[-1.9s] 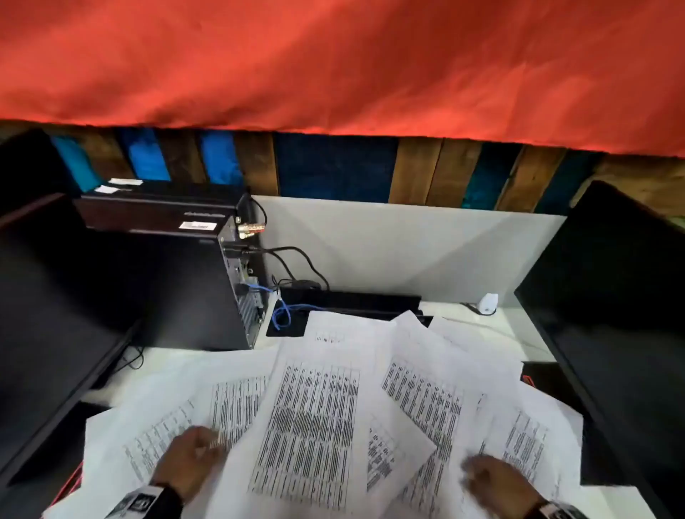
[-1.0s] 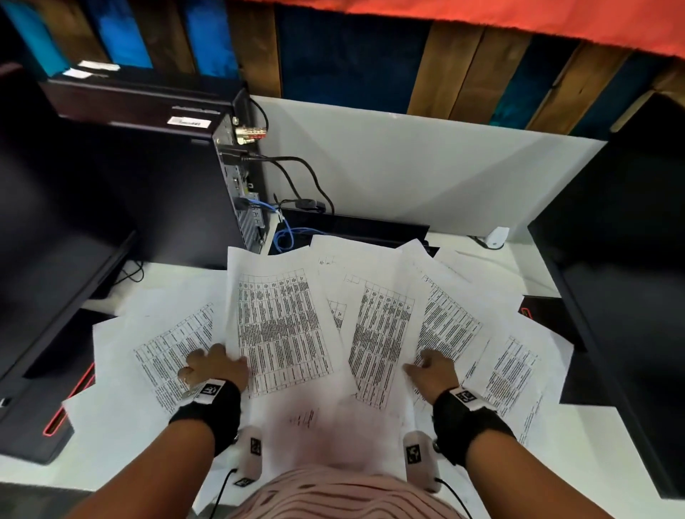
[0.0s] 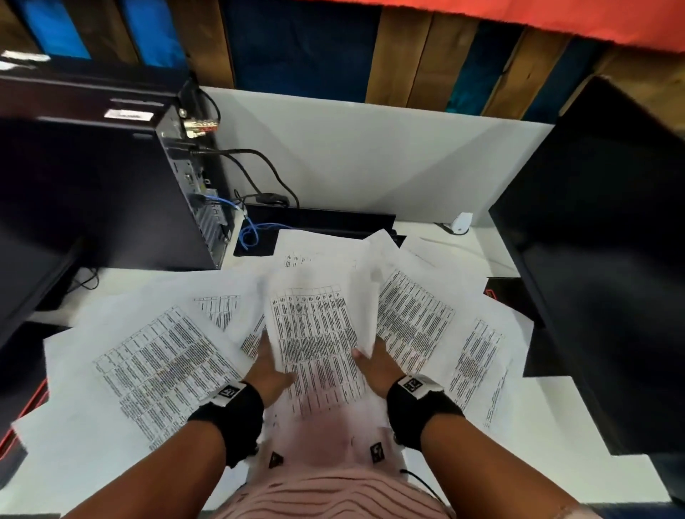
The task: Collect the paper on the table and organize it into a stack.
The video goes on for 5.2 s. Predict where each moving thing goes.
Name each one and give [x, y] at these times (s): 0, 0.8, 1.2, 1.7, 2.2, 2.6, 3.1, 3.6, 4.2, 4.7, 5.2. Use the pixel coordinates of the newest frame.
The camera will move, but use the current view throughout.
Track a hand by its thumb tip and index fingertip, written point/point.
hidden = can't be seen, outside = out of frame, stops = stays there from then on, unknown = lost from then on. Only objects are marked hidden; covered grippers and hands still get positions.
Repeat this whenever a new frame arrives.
stack of printed paper: [318, 351] [289, 348] [294, 351] [278, 352] [312, 355] [316, 352] [302, 354] [307, 347] [339, 341] [342, 345] [344, 345]
bunch of printed sheets: [412, 321] [403, 327] [440, 271] [334, 331] hidden hidden hidden hidden hidden hidden hidden
bunch of printed sheets: [166, 372] [166, 372] [166, 372] [166, 372] [166, 372] [166, 372] [166, 372] [166, 372] [166, 372] [183, 378] [218, 372]
left hand: [298, 375]/[268, 327] [252, 386]/[230, 341] [248, 380]/[223, 323] [247, 356]/[234, 348] [242, 344]/[245, 347] [264, 353]/[254, 347] [252, 353]/[245, 359] [255, 351]/[245, 358] [298, 357]/[294, 345] [159, 404]/[90, 417] [153, 362]/[157, 365]
right hand: [354, 346]/[366, 336] [409, 361]/[452, 365] [488, 289]/[495, 282] [391, 322]/[395, 316] [357, 336]/[361, 325] [359, 323]/[359, 339] [372, 375]/[354, 370] [371, 358]/[372, 364] [371, 362]/[379, 348] [380, 367]/[386, 354] [383, 369]/[386, 354]

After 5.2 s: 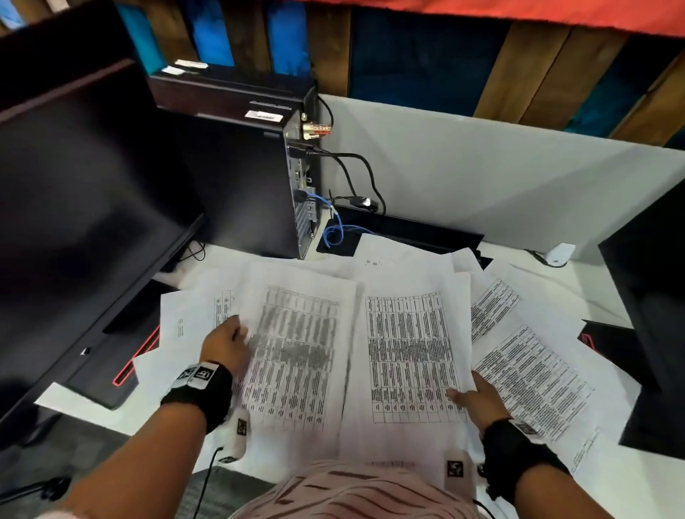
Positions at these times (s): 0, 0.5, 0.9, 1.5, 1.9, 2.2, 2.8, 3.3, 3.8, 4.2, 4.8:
stack of printed paper: [410, 358] [427, 364] [417, 364] [408, 366] [412, 370] [413, 372] [414, 370] [442, 412] [397, 370] stops
bunch of printed sheets: [294, 355] [348, 371] [327, 272] hidden hidden hidden hidden hidden hidden hidden hidden
bunch of printed sheets: hidden [325, 358] [325, 358] [325, 358] [302, 345] [296, 348] [274, 271] [407, 295] hidden hidden hidden
bunch of printed sheets: hidden hidden hidden hidden hidden hidden [306, 326] [306, 326] [306, 326] [306, 326] [294, 341]
left hand: [239, 334]/[241, 337] [326, 352]/[308, 345] [297, 255]/[281, 254] [360, 369]/[345, 341] [258, 348]/[217, 338] [260, 360]/[231, 347] [210, 255]/[207, 256] [300, 284]/[299, 284] [334, 352]/[328, 352] [373, 349]/[345, 337] [291, 344]/[267, 340]
right hand: [449, 393]/[454, 378] [451, 397]/[457, 381] [457, 400]/[463, 383] [457, 360]/[452, 362] [445, 404]/[455, 380] [446, 404]/[454, 380] [446, 404]/[456, 383] [475, 378]/[470, 380] [464, 383]/[472, 378] [429, 375]/[448, 360] [431, 389]/[448, 372]

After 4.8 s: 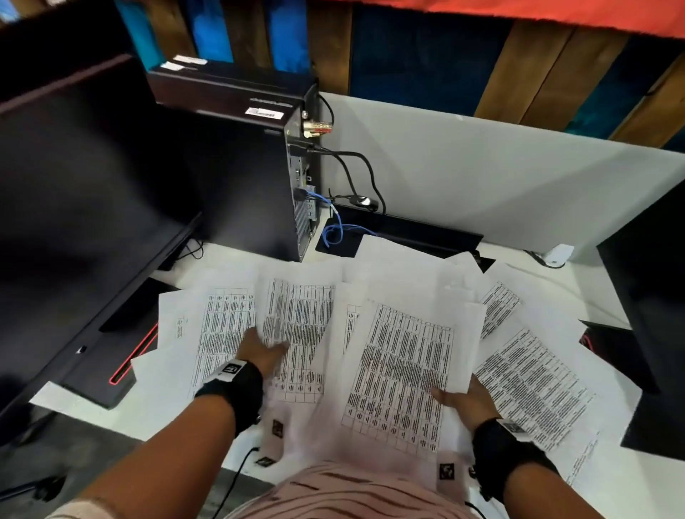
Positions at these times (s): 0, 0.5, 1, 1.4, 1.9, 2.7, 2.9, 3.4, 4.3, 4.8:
stack of printed paper: [398, 375] [400, 376] [401, 374] [401, 375] [385, 357] [402, 372] stops
bunch of printed sheets: [294, 340] [234, 341] [245, 341] [217, 290] [365, 339] hidden hidden hidden hidden hidden
bunch of printed sheets: hidden hidden hidden [226, 376] [226, 376] [258, 364] [251, 371] [245, 376] [237, 355] [245, 352]
left hand: [290, 343]/[266, 340] [210, 340]/[201, 346] [230, 353]/[213, 350] [188, 296]/[184, 296] [324, 341]/[312, 311] [258, 364]/[224, 314] [253, 372]/[223, 337] [251, 368]/[227, 343] [229, 379]/[179, 362] [230, 369]/[211, 357]
right hand: [430, 389]/[447, 372] [430, 390]/[449, 371] [428, 392]/[448, 374] [429, 394]/[450, 375] [453, 380]/[462, 372] [431, 390]/[450, 366] stops

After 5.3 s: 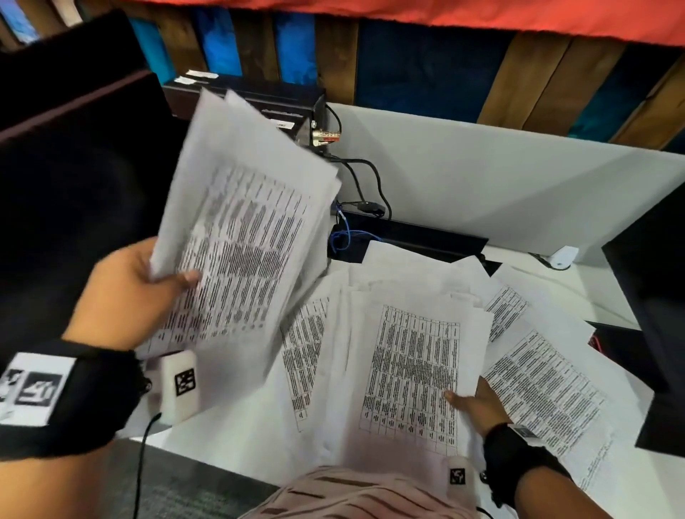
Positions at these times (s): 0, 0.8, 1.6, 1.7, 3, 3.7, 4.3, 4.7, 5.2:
stack of printed paper: [412, 377] [383, 372] [407, 388] [405, 387] [417, 370] [420, 371] [396, 359] [376, 356] [370, 360]
bunch of printed sheets: [241, 255] [390, 352] [407, 223] [422, 202] hidden hidden hidden hidden hidden
bunch of printed sheets: [546, 391] [546, 391] [546, 391] [546, 391] [546, 391] [546, 391] [546, 391] [546, 391] [525, 394]
left hand: [203, 269]/[191, 269] [328, 372]/[317, 346] [308, 220]/[300, 226] [322, 198]/[318, 205] [290, 330]/[291, 329] [334, 327]/[308, 320] [332, 322]/[319, 329] [353, 370]/[331, 348] [342, 367]/[324, 349]
right hand: [443, 393]/[457, 370] [473, 368]/[469, 369] [457, 384]/[458, 382] [455, 380]/[457, 379] [449, 400]/[462, 387] [453, 399]/[464, 389] [430, 382]/[440, 372] [415, 366]/[441, 344] [544, 420]/[583, 450]

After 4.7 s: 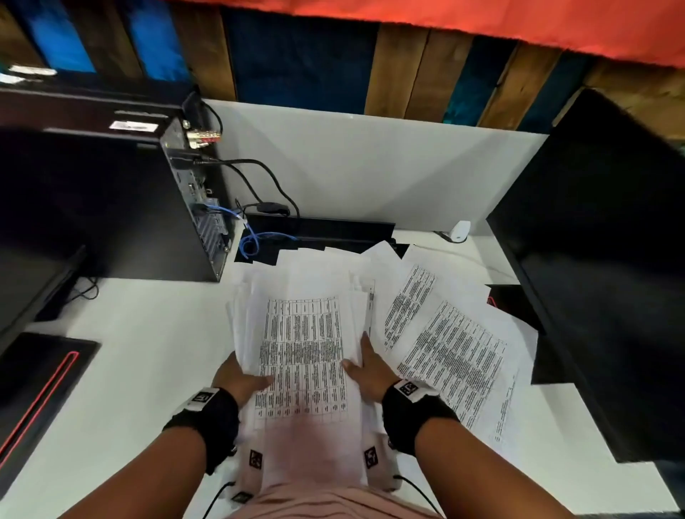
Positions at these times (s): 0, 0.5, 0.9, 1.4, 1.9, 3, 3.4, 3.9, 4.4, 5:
bunch of printed sheets: [455, 362] [442, 361] [433, 335] [495, 197] [333, 342] hidden hidden hidden hidden hidden
left hand: [278, 378]/[254, 360] [267, 378]/[248, 363] [268, 378]/[250, 363] [267, 377]/[252, 363] [262, 344]/[254, 348] [269, 376]/[259, 365] [273, 378]/[265, 362] [257, 339]/[257, 342] [263, 351]/[243, 347] [267, 357]/[260, 360]
right hand: [340, 360]/[364, 332] [459, 382]/[493, 398] [469, 346]/[475, 342] [538, 211]/[549, 201] [362, 341]/[379, 325] [378, 336]/[392, 332] [385, 342]/[391, 340] [459, 242]/[463, 242] [350, 347]/[366, 339] [369, 327]/[369, 321]

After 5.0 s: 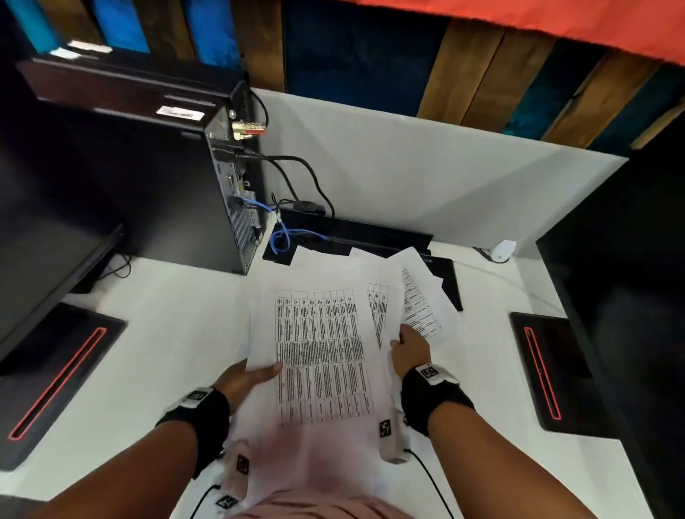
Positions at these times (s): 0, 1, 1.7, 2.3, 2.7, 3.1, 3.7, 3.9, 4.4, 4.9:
stack of printed paper: [321, 358] [312, 378] [325, 369] [325, 380] [324, 388] [328, 380] [326, 373] [334, 372] [351, 373] [366, 374]
left hand: [286, 365]/[278, 363] [279, 375]/[243, 367] [286, 349]/[269, 356] [266, 355]/[255, 360] [261, 346]/[246, 364] [284, 353]/[266, 354] [285, 369]/[262, 363] [290, 364]/[265, 365] [318, 380]/[291, 355] [333, 385]/[294, 323]
right hand: [394, 343]/[393, 337] [465, 308]/[463, 301] [386, 332]/[390, 316] [431, 340]/[413, 323] [375, 357]/[390, 355] [389, 362]/[405, 359] [378, 356]/[406, 350] [406, 350]/[405, 356] [384, 376]/[414, 359] [383, 391]/[417, 367]

